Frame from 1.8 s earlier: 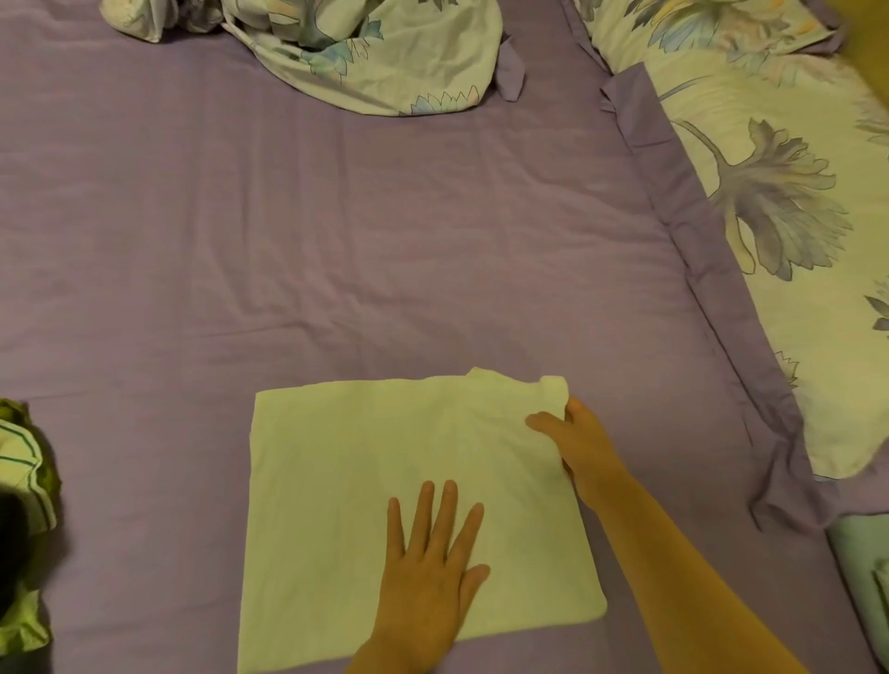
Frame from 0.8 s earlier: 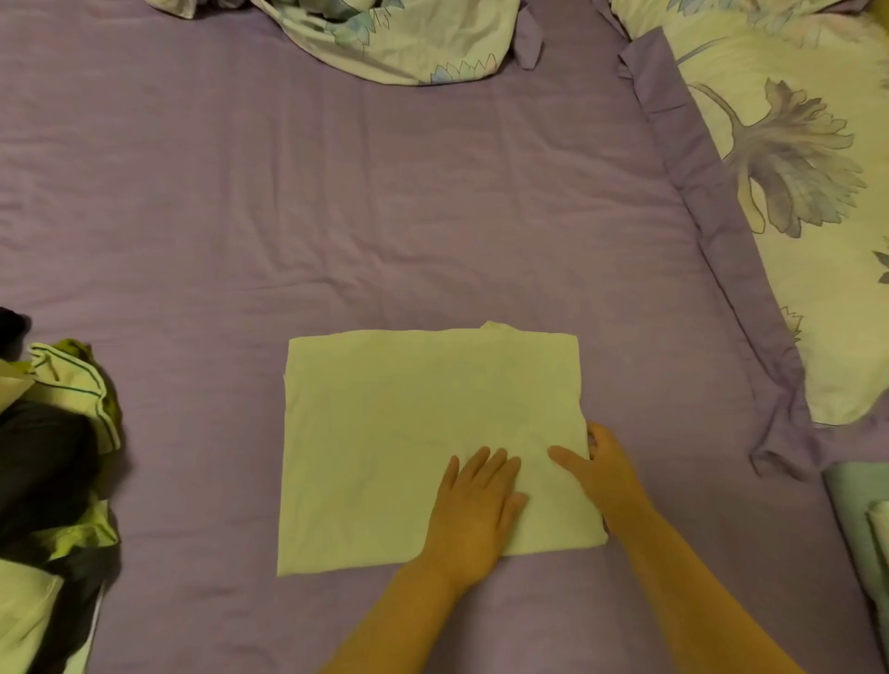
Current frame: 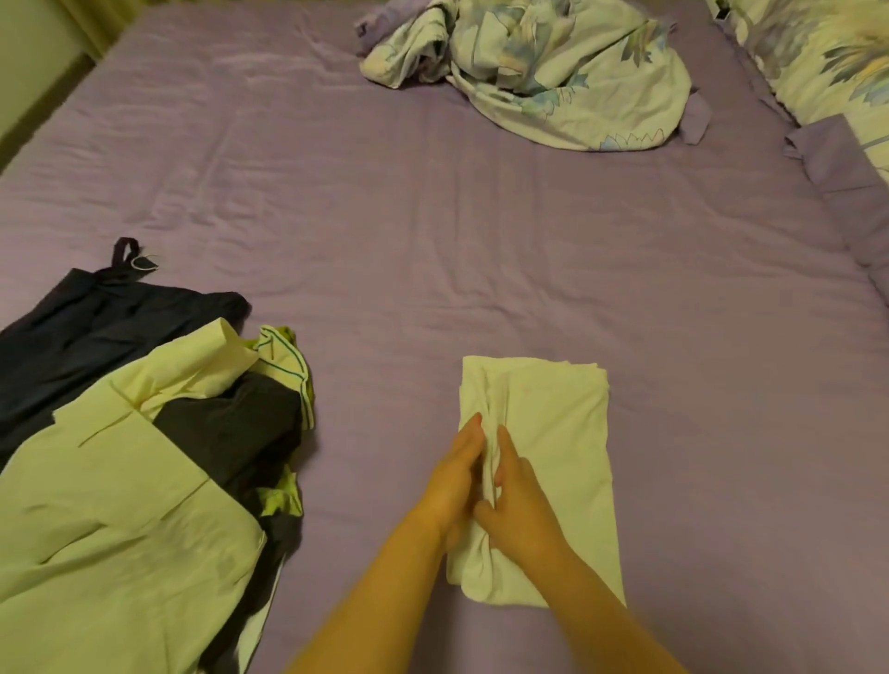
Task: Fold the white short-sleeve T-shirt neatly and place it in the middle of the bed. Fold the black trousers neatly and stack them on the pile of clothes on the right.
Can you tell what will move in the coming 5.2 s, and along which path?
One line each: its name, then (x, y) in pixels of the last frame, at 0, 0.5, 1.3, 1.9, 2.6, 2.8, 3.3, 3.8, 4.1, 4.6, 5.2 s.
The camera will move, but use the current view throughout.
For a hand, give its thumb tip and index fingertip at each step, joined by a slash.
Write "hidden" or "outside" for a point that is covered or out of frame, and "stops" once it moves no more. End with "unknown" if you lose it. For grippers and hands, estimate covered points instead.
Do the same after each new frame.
white T-shirt: (539, 475) (532, 479) (805, 502) (802, 520) (821, 446) (805, 443) (797, 407) stops
left hand: (483, 423)/(493, 424) (483, 443)/(466, 427) (831, 426)/(804, 404) (864, 531)/(777, 483) (856, 416)/(772, 394) (852, 506)/(772, 439) (821, 610)/(777, 583) outside outside unknown
right hand: (474, 489)/(489, 425) (583, 481)/(612, 456) outside outside outside outside outside outside outside unknown

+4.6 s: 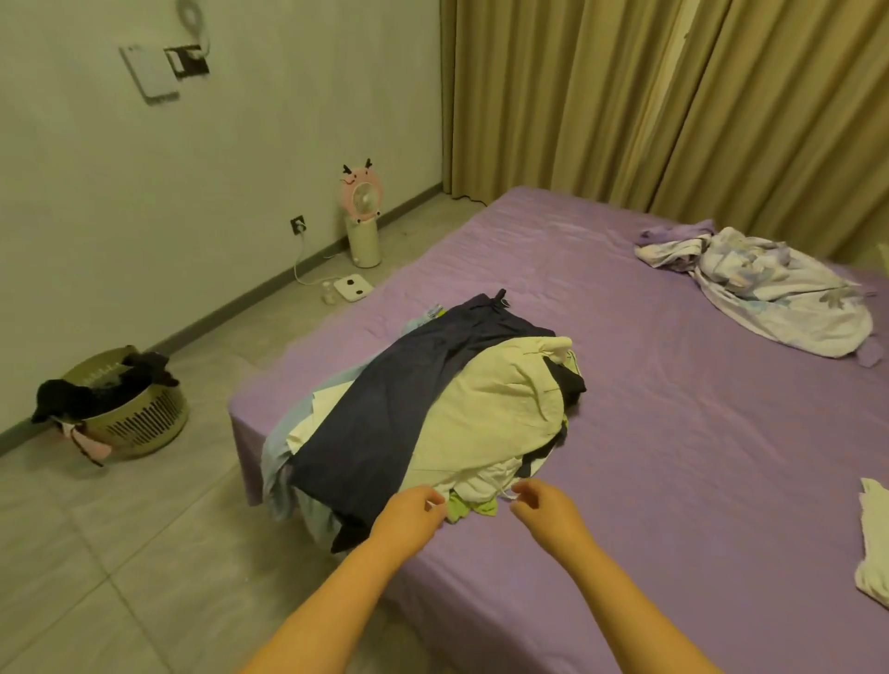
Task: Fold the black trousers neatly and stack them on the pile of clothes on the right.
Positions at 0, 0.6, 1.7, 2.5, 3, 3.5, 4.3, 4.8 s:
black trousers: (389, 406) (389, 406) (389, 406) (449, 363) (461, 353) (466, 397) (404, 295) (294, 238)
left hand: (443, 502)/(443, 502) (417, 401)/(419, 401) (452, 331)/(451, 327) (431, 332)/(427, 330) (454, 350)/(450, 345) (491, 322)/(474, 329) (437, 176)/(450, 184) (312, 87)/(328, 70)
right hand: (514, 501)/(512, 488) (462, 395)/(461, 391) (473, 324)/(490, 321) (471, 341)/(483, 339) (474, 322)/(485, 317) (482, 376)/(476, 360) (492, 278)/(504, 258) (465, 217)/(455, 211)

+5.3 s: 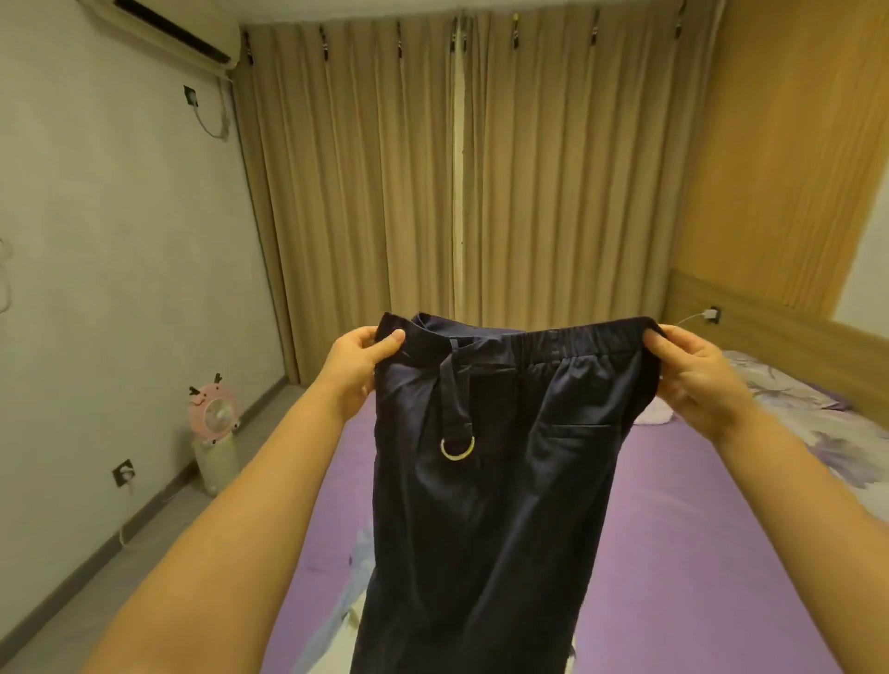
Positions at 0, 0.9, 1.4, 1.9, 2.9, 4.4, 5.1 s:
black trousers: (486, 500) (855, 534) outside outside outside outside outside
left hand: (402, 334)/(405, 332) (788, 302)/(788, 334) (848, 288)/(842, 309) (863, 320)/(809, 332) (736, 396)/(727, 405) (841, 271)/(806, 268) (821, 207)/(806, 197)
right hand: (642, 332)/(628, 327) outside outside outside outside outside outside

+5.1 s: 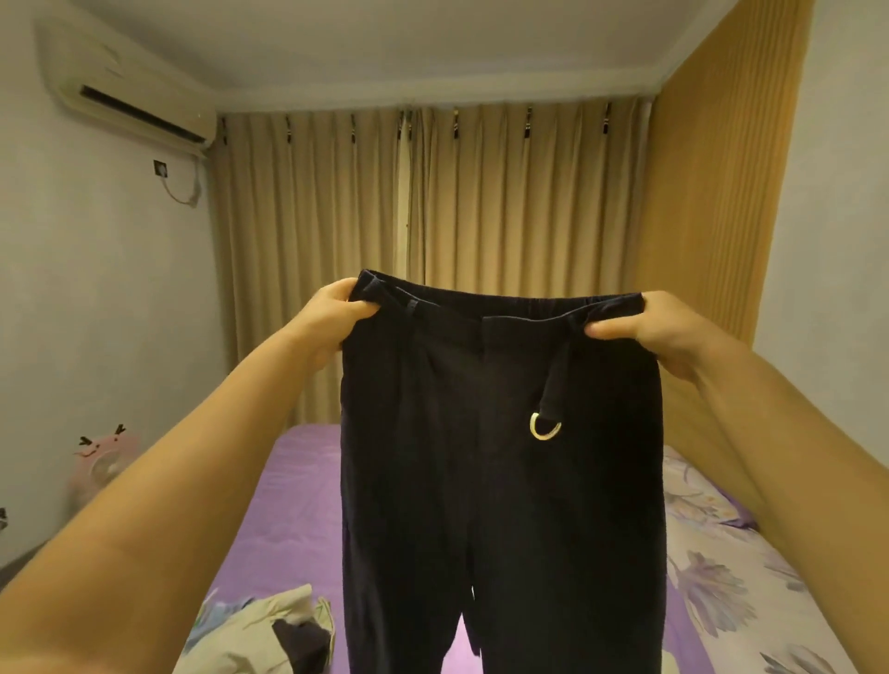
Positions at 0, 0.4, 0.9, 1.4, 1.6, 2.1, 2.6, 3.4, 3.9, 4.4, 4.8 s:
black trousers: (500, 486) (502, 497) (495, 478) (475, 516) (484, 503) (481, 484) (440, 458) (447, 553) (433, 581) (428, 610) (433, 621)
left hand: (382, 304)/(387, 292) (400, 318)/(408, 318) (397, 249)/(373, 254) (480, 313)/(466, 315) (466, 314)/(470, 324) (480, 326)/(478, 313) (413, 308)/(399, 286) (497, 335)/(446, 333) (462, 349)/(442, 328) (467, 395)/(397, 416) (489, 393)/(417, 401)
right hand: (585, 332)/(582, 320) (591, 354)/(583, 340) (590, 286)/(598, 290) (482, 319)/(491, 311) (471, 325)/(486, 317) (513, 341)/(526, 304) (487, 340)/(491, 328) (497, 518)/(500, 504) (434, 463)/(446, 452) (446, 517)/(446, 509) (509, 551)/(498, 568)

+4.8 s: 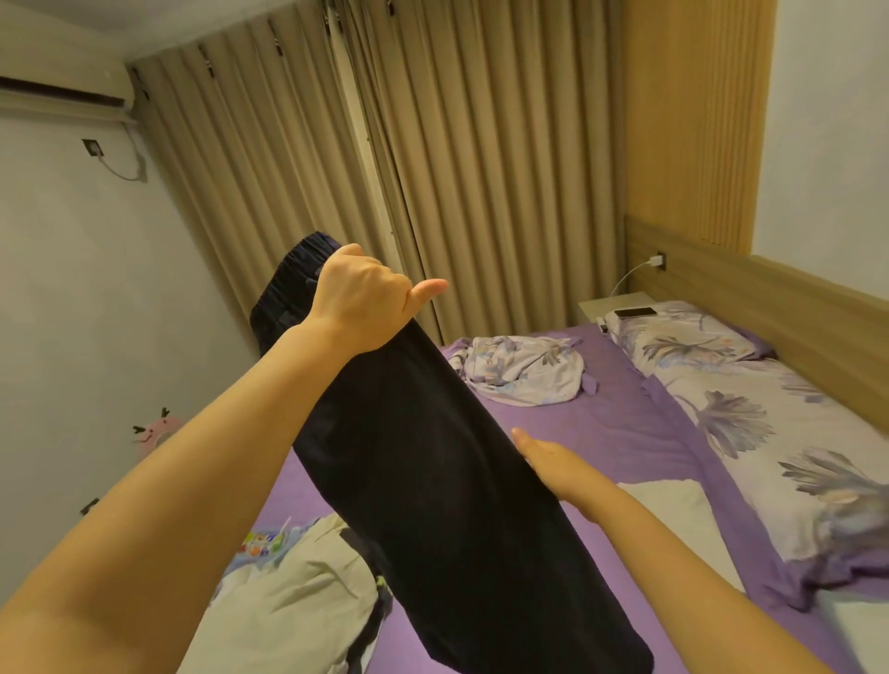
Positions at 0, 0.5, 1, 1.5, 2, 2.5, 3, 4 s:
black trousers: (444, 500) (404, 477) (427, 438) (422, 435) (388, 418) (370, 410) (359, 420) (352, 402)
left hand: (443, 281)/(378, 310) (403, 273)/(338, 304) (384, 277)/(311, 284) (393, 271)/(325, 277) (393, 255)/(323, 254) (372, 250)/(305, 247) (363, 252)/(295, 253) (301, 247)/(235, 245)
right hand: (510, 428)/(507, 446) (477, 422)/(478, 396) (485, 360)/(475, 307) (485, 362)/(482, 360) (480, 363)/(476, 366) (463, 359)/(454, 358) (446, 382)/(434, 366) (435, 333)/(436, 310)

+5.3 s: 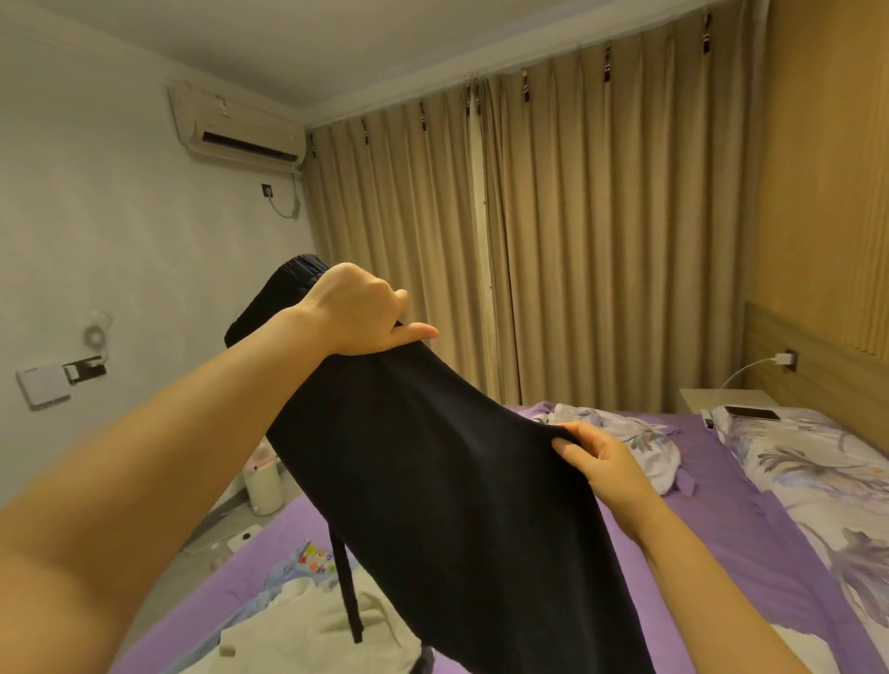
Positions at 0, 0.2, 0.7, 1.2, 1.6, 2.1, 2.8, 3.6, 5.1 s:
black trousers: (465, 514) (503, 557) outside outside outside outside outside outside outside
left hand: (436, 334)/(378, 318) (436, 378)/(380, 373) (443, 572)/(393, 580) outside outside outside outside outside outside
right hand: (553, 441)/(540, 428) (585, 472)/(571, 455) (563, 601)/(569, 609) outside outside outside outside outside outside

